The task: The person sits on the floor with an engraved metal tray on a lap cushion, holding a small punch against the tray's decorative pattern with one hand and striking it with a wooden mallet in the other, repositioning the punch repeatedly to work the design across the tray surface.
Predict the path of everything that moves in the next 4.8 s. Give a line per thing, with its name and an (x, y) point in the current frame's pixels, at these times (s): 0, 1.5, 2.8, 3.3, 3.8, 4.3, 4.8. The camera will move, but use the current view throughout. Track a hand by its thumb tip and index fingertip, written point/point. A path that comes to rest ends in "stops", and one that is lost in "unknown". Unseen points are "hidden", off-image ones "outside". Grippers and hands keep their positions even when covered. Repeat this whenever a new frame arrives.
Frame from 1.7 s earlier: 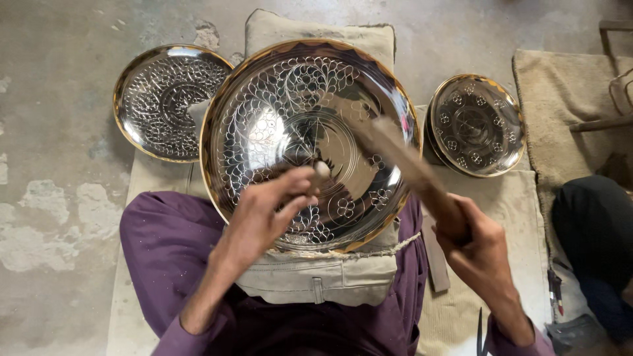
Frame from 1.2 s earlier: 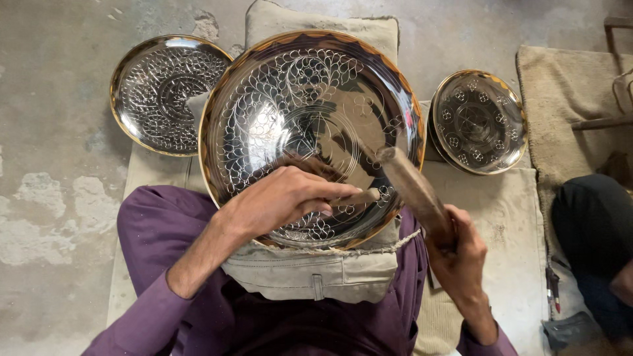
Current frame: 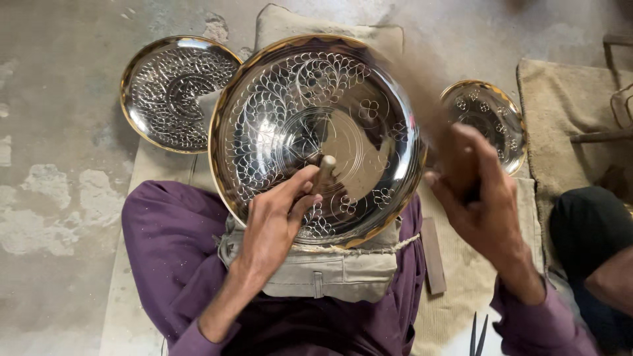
small metal punch: (322, 174) (290, 189) (326, 175) (333, 182) (342, 188) (322, 166) (357, 194)
long wooden mallet stick: (443, 133) (383, 143) (415, 127) (424, 137) (461, 145) (446, 187) (429, 197)
left hand: (316, 197)/(319, 166) (309, 199)/(290, 181) (320, 205)/(322, 172) (321, 210)/(327, 176) (330, 211)/(338, 179) (316, 185)/(326, 157) (333, 210)/(361, 190)
right hand: (434, 180)/(464, 133) (405, 137)/(351, 122) (438, 169)/(440, 122) (432, 178)/(442, 133) (436, 204)/(448, 173) (441, 226)/(459, 188) (423, 237)/(447, 208)

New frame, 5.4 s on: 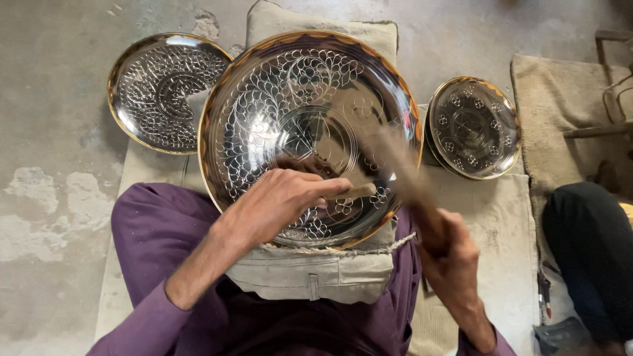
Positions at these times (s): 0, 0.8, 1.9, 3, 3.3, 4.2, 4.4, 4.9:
small metal punch: (353, 192) (295, 165) (278, 181) (289, 170) (298, 170) (319, 164) (337, 180) (348, 196)
long wooden mallet stick: (415, 196) (371, 121) (347, 135) (346, 117) (356, 119) (424, 173) (428, 194) (405, 209)
left hand: (322, 195)/(350, 183) (301, 189)/(296, 159) (299, 191)/(281, 181) (306, 191)/(293, 170) (308, 194)/(300, 165) (314, 189)/(322, 152) (319, 203)/(338, 172) (323, 213)/(350, 191)
right hand: (420, 246)/(435, 221) (431, 135)/(407, 100) (394, 141)/(361, 105) (405, 140)/(377, 96) (420, 147)/(384, 89) (437, 205)/(450, 184) (424, 229)/(437, 217) (417, 243)/(425, 227)

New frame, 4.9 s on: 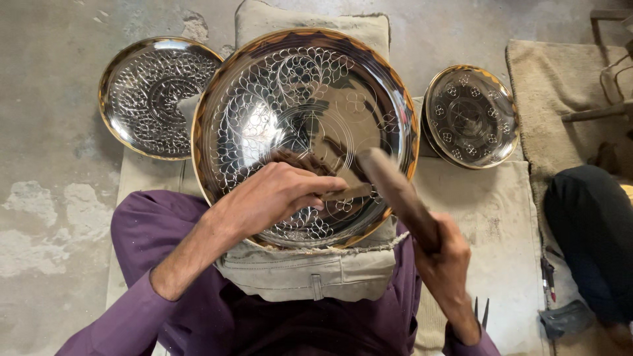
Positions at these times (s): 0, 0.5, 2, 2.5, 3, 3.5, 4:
small metal punch: (347, 193) (355, 201) (323, 166) (315, 161) (287, 164) (281, 168) (283, 174)
long wooden mallet stick: (405, 203) (410, 222) (449, 189) (418, 141) (387, 107) (370, 117) (402, 130)
left hand: (323, 211)/(348, 188) (316, 197)/(351, 190) (311, 191)/(322, 156) (309, 186)/(315, 154) (299, 187)/(287, 160) (302, 184)/(285, 175) (300, 185)/(285, 172)
right hand: (418, 235)/(426, 220) (410, 251)/(418, 241) (421, 240)/(445, 211) (448, 175)/(445, 126) (432, 154)/(424, 92) (425, 132)/(408, 96) (416, 124)/(359, 117)

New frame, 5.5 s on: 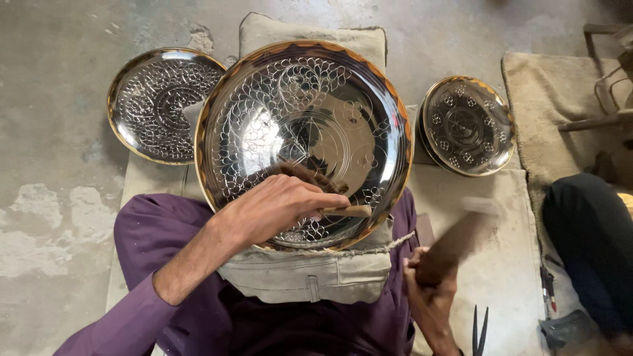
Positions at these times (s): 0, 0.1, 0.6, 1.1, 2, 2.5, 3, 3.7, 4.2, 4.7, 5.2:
small metal punch: (347, 211) (342, 208) (329, 186) (336, 190) (341, 199) (345, 205) (294, 186) (286, 181) (279, 184) (287, 183) (325, 192)
long wooden mallet stick: (450, 247) (398, 237) (422, 217) (446, 202) (422, 237) (427, 246) (422, 215) (365, 131) (390, 156) (360, 131) (413, 191)
left hand: (307, 210)/(349, 198) (301, 209)/(346, 197) (314, 208)/(333, 176) (321, 211)/(339, 177) (319, 220)/(344, 193) (320, 216)/(347, 195) (299, 210)/(295, 179) (294, 207)/(285, 176) (294, 204)/(279, 179) (296, 206)/(287, 175) (310, 216)/(322, 181)
right hand: (412, 263)/(431, 249) (406, 270)/(412, 248) (409, 252)/(425, 234) (420, 246)/(434, 223) (418, 269)/(428, 245) (416, 268)/(429, 249) (414, 257)/(429, 217) (404, 157)/(385, 105) (406, 162)/(362, 133) (405, 162)/(384, 111) (431, 222)/(427, 187)

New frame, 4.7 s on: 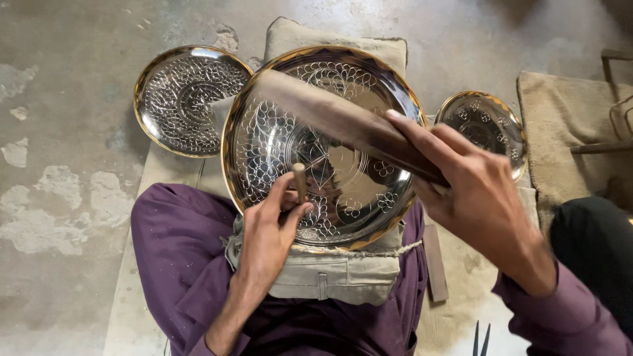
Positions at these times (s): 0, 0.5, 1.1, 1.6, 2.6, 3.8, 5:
small metal punch: (300, 183) (337, 194) (305, 182) (305, 185) (330, 193) (326, 188) (338, 204)
long wooden mallet stick: (376, 136) (423, 200) (430, 218) (421, 172) (506, 233) (410, 234) (398, 270)
left hand: (306, 207)/(300, 176) (320, 217)/(334, 184) (308, 211)/(303, 178) (307, 209)/(303, 176) (313, 215)/(336, 187) (309, 209)/(322, 176) (316, 220)/(339, 197)
right hand: (418, 170)/(402, 118) (439, 232)/(438, 197) (442, 241)/(447, 207) (437, 180)/(419, 154) (399, 271)/(414, 254) (414, 270)/(420, 224) (390, 323)/(411, 280)

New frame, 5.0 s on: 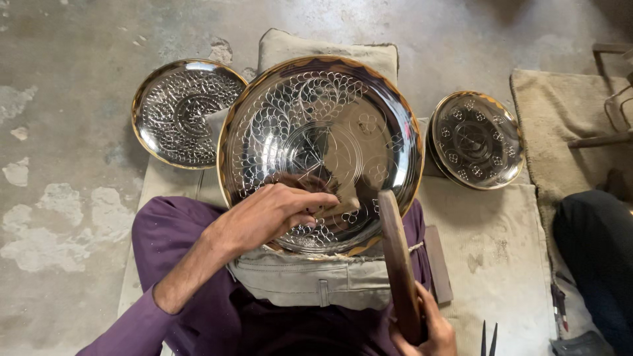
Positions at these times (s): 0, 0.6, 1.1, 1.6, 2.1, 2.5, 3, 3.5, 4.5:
small metal punch: (337, 209) (338, 210) (308, 176) (326, 182) (292, 176) (283, 180) (281, 180) (287, 181) (235, 210)
long wooden mallet stick: (401, 272) (394, 263) (432, 222) (437, 179) (397, 159) (398, 160) (355, 134) (407, 160) (439, 178)
left hand: (315, 226)/(338, 202) (316, 221)/(338, 199) (307, 200)/(307, 170) (313, 202)/(324, 170) (299, 199)/(290, 171) (298, 197)/(283, 180) (297, 199)/(283, 180) (300, 202)/(288, 174) (256, 227)/(241, 208)
right hand: (395, 326)/(415, 282) (387, 314)/(404, 270) (421, 276)/(442, 238) (432, 221)/(455, 177) (421, 181)/(402, 161) (411, 162)/(365, 136) (402, 169)/(372, 110) (428, 164)/(383, 138) (404, 237)/(432, 185)

